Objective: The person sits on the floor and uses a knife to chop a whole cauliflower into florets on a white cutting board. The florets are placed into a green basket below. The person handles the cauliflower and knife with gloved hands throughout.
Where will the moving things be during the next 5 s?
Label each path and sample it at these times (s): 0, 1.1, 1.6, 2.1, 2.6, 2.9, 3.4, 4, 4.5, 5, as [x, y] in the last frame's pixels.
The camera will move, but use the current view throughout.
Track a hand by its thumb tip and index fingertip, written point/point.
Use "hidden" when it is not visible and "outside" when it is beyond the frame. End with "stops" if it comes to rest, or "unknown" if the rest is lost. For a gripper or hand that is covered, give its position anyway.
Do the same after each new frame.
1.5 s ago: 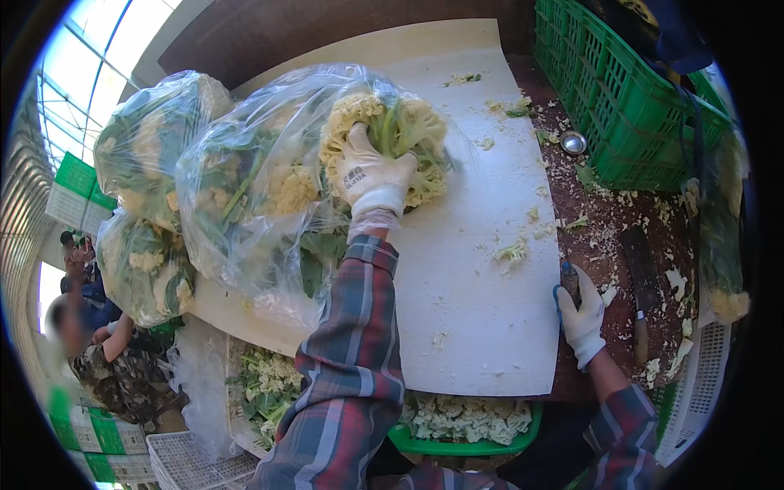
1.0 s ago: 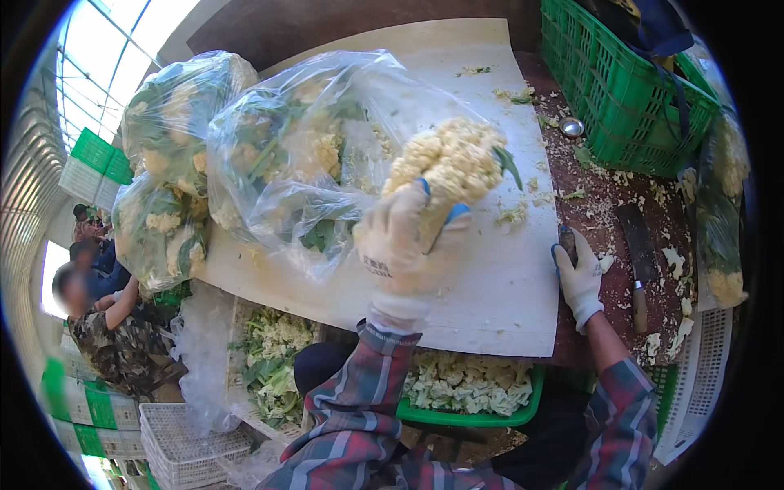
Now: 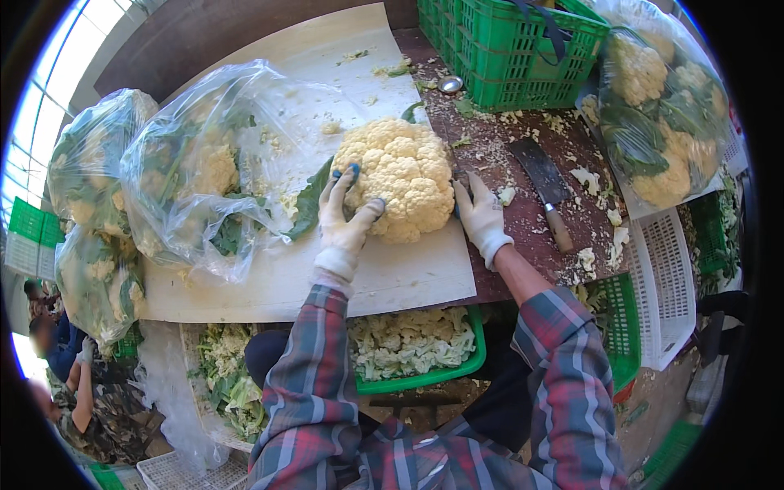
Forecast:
cauliflower head: [392, 179] [347, 215] [352, 216] [364, 216] [360, 217] [368, 214] [362, 216] [356, 219] [342, 225] [329, 227]
small narrow knife: [459, 181] [412, 192] [377, 221] [378, 228] [427, 188] [403, 192] [412, 183] [483, 238] [418, 225] [398, 231]
left hand: [377, 203]/[350, 173] [306, 216]/[289, 191] [338, 222]/[303, 184] [353, 233]/[308, 192] [333, 248]/[290, 199] [339, 238]/[302, 190] unknown
right hand: [456, 185]/[463, 173] [419, 216]/[421, 210] [415, 272]/[419, 229] [423, 276]/[428, 235] [431, 230]/[436, 221] [414, 235]/[421, 216] [421, 207]/[403, 224] [468, 263]/[457, 253] [422, 263]/[422, 256] [410, 275]/[415, 266]

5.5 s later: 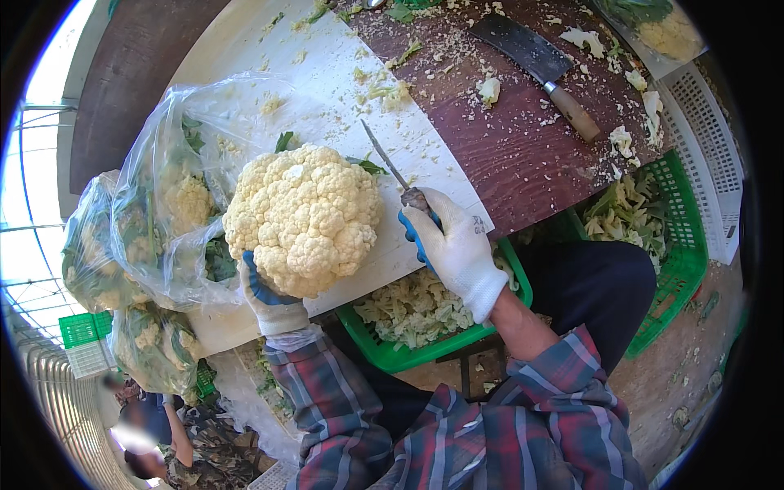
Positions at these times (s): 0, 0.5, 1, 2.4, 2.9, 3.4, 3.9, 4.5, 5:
cauliflower head: [303, 219] [307, 221] [299, 219] [338, 173] [269, 248] [288, 223] [306, 206] [322, 220] [315, 196]
small narrow knife: [394, 173] [384, 177] [394, 172] [448, 81] stops
cleaver with wooden handle: [529, 59] [529, 59] [529, 59] [528, 53] [437, 100] [334, 186] [342, 159] [340, 148] [337, 143]
left hand: [240, 256]/[254, 228] [243, 256]/[258, 228] [240, 251]/[247, 225] [295, 191]/[297, 177] [256, 191]/[217, 176] [257, 141]/[224, 140] [289, 116]/[245, 118] [301, 103]/[256, 102] [287, 109]/[248, 102]
right hand: [405, 214]/[406, 206] [400, 214]/[401, 211] [411, 208]/[406, 208] [548, 114]/[565, 94] [501, 231]/[498, 180] [398, 290]/[397, 250] [393, 258]/[402, 224] [378, 215]/[396, 192] [380, 209]/[392, 208]

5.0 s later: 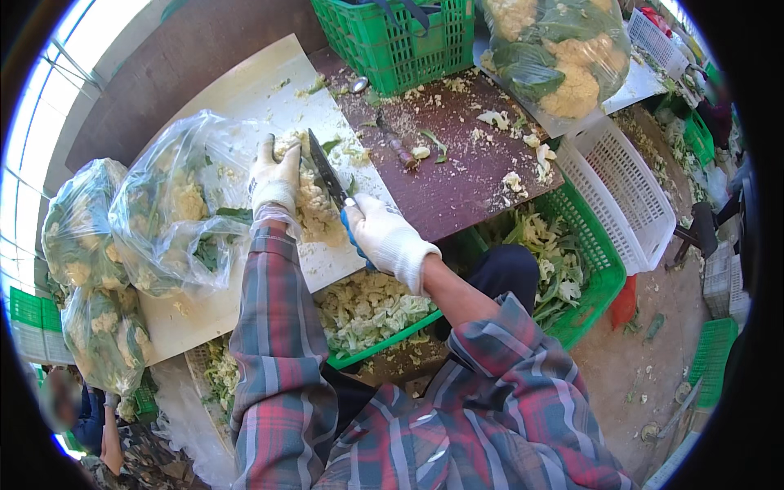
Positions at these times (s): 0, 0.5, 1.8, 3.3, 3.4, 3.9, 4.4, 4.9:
cauliflower head: [311, 190] [301, 199] [293, 230] [282, 238] [282, 238] [285, 234] [322, 198] [332, 193]
cleaver with wooden handle: [326, 169] [309, 170] [365, 142] [489, 88] [484, 90] [386, 164] [309, 189] [321, 188]
left hand: [296, 145]/[268, 136] [291, 151]/[261, 146] [253, 253]/[245, 244] [504, 224]/[499, 208] [497, 228]/[493, 211] [261, 252]/[240, 260] [292, 199]/[277, 195] [303, 192]/[293, 185]
right hand: [345, 206]/[351, 215] [325, 205]/[334, 202] [392, 169]/[392, 177] [498, 180]/[492, 166] [498, 182]/[490, 169] [403, 191]/[402, 196] [363, 225]/[364, 221] [370, 224]/[373, 215]

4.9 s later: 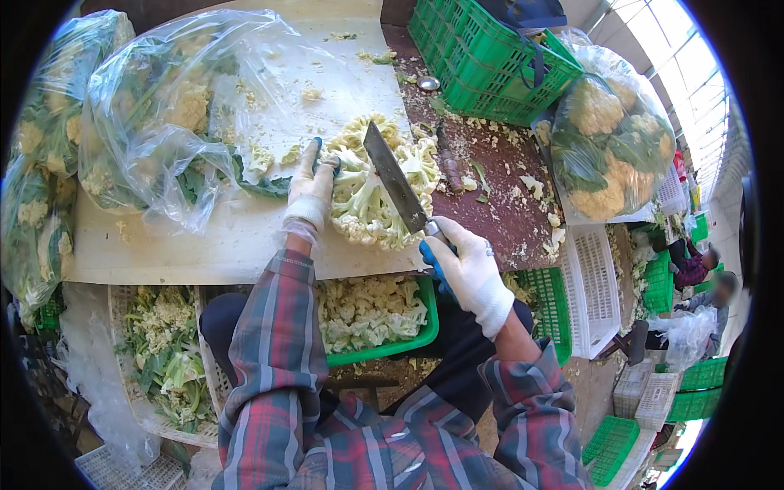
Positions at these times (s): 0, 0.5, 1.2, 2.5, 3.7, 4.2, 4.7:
cauliflower head: [380, 181] [380, 177] [376, 175] [369, 195] [373, 193] [379, 192] [370, 193]
cleaver with wooden handle: [394, 178] [377, 168] [374, 166] [396, 151] hidden [409, 143] [421, 141]
left hand: [330, 159]/[315, 144] [336, 158]/[320, 144] [325, 159]/[305, 144] [328, 160]/[307, 146] [383, 198]/[352, 146] [374, 194]/[347, 147] [376, 194]/[325, 154]
right hand: [428, 241]/[426, 231] [402, 208]/[406, 212] [400, 208]/[400, 208] [422, 201]/[420, 186] unknown

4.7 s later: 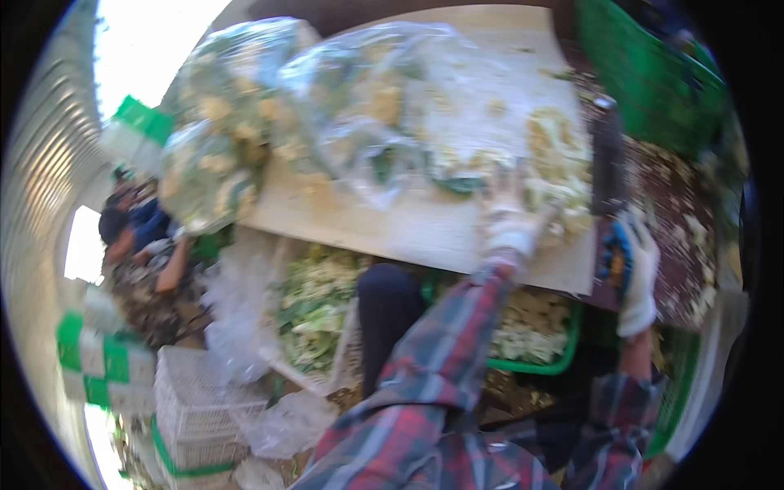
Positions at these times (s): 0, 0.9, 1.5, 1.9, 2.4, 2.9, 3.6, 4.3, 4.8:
cauliflower head: [554, 202] [566, 211] [548, 208] [550, 215] [558, 215] [552, 210] [540, 210] [532, 188] [480, 154]
cleaver with wooden handle: [606, 165] [605, 188] [583, 186] [585, 185] [585, 182] [595, 171] [549, 195] [623, 211] [622, 196]
cauliflower half: [554, 137] [554, 137] [554, 137] [554, 137] [554, 137] [554, 137] [554, 137] [554, 137] [581, 158]
cauliflower chunk: hidden hidden hidden hidden hidden hidden [581, 208] [543, 197] [465, 114]
left hand: [561, 211]/[521, 163] [542, 211]/[522, 161] [567, 215]/[540, 162] [563, 221]/[532, 175] [523, 217]/[503, 182] [523, 207]/[494, 191] [528, 217]/[504, 196] [524, 229]/[540, 178] [544, 160]/[550, 131]
right hand: [629, 222]/[624, 217] [643, 258]/[639, 239] [609, 236]/[606, 224] [625, 230]/[626, 214] [616, 223]/[617, 211] [613, 238]/[614, 221] [562, 246]/[563, 241] [616, 286]/[623, 265] [614, 270]/[621, 245]

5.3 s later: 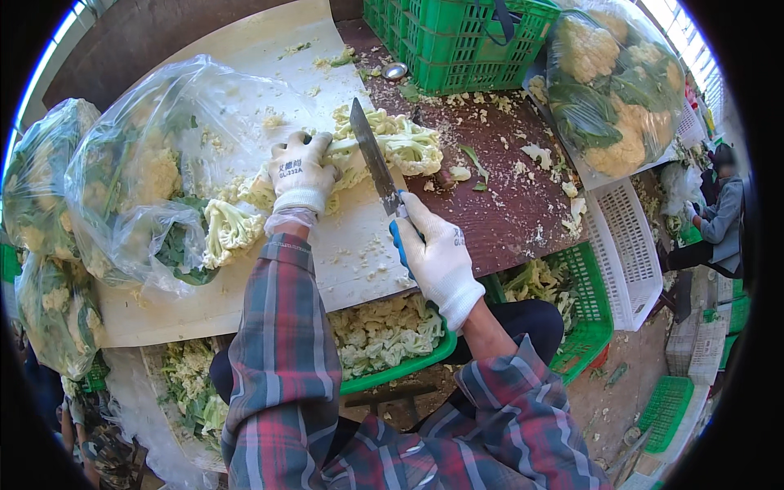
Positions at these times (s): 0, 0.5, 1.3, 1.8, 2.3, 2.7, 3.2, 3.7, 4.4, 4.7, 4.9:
cleaver with wooden handle: [374, 156] [361, 163] [466, 145] [432, 171] [393, 208] [357, 232] [371, 181] [333, 166] [386, 166] [420, 182] [385, 210]
cauliflower half: [374, 147] [397, 142] [401, 141] [350, 207] [330, 219] [295, 189] [310, 198] [293, 221] [349, 220] [349, 220] [345, 213]
cauliflower chunk: hidden [304, 148] [254, 105] stops
cauliflower chunk: hidden hidden hidden hidden hidden hidden hidden hidden [272, 183] [308, 179] [308, 179]
left hand: [328, 172]/[323, 140] [310, 157]/[292, 127] [376, 169]/[341, 134] [317, 191]/[306, 164] [305, 219]/[278, 185] [279, 168]/[270, 149] [294, 194]/[276, 179] [281, 222]/[265, 205] [260, 177]/[245, 159] [339, 205]/[304, 165] [345, 223]/[323, 190]
right hand: [393, 222]/[394, 204] [395, 213]/[392, 204] [480, 203]/[474, 185] [458, 225]/[446, 209] [414, 257]/[405, 241] [400, 289]/[394, 264] [394, 260]/[386, 233] [349, 223]/[347, 210] [418, 215]/[406, 201] [437, 231]/[429, 217] [411, 263]/[405, 248]

